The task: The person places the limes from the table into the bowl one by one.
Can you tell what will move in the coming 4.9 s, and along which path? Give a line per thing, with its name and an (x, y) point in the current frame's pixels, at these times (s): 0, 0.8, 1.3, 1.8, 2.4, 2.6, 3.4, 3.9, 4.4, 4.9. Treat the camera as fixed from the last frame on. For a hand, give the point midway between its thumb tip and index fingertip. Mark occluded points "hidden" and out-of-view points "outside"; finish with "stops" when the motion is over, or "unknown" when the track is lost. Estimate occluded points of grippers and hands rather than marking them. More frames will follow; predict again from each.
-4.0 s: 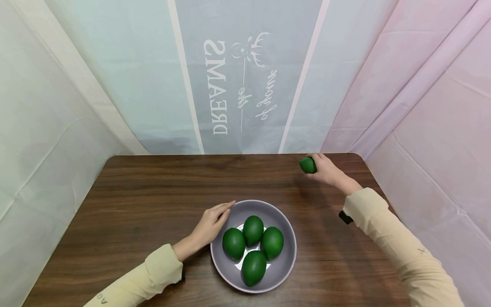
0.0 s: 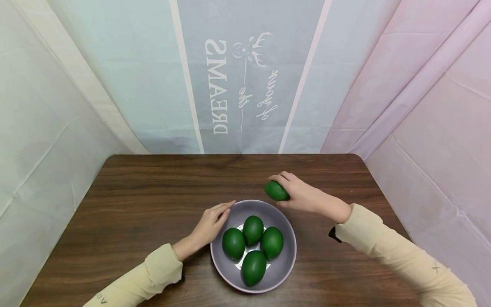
green lime: (277, 191) (269, 196) (262, 199) (258, 201) (254, 205) (252, 206) (247, 211) (244, 215) (243, 218) (237, 222)
right hand: (277, 193) (268, 198) (262, 200) (257, 203) (252, 207) (251, 208) (247, 215) (244, 218) stops

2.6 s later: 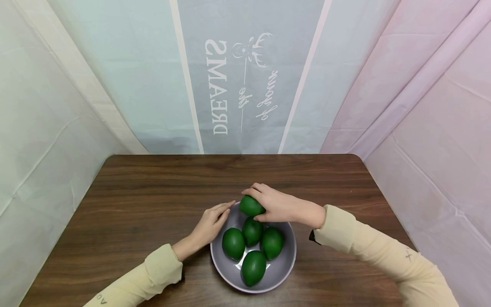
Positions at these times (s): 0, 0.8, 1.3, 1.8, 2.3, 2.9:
green lime: (252, 206) (247, 211) (244, 215) (243, 218) (237, 222) (237, 224)
right hand: (251, 208) (247, 215) (244, 218) (243, 221) (244, 218) (256, 208)

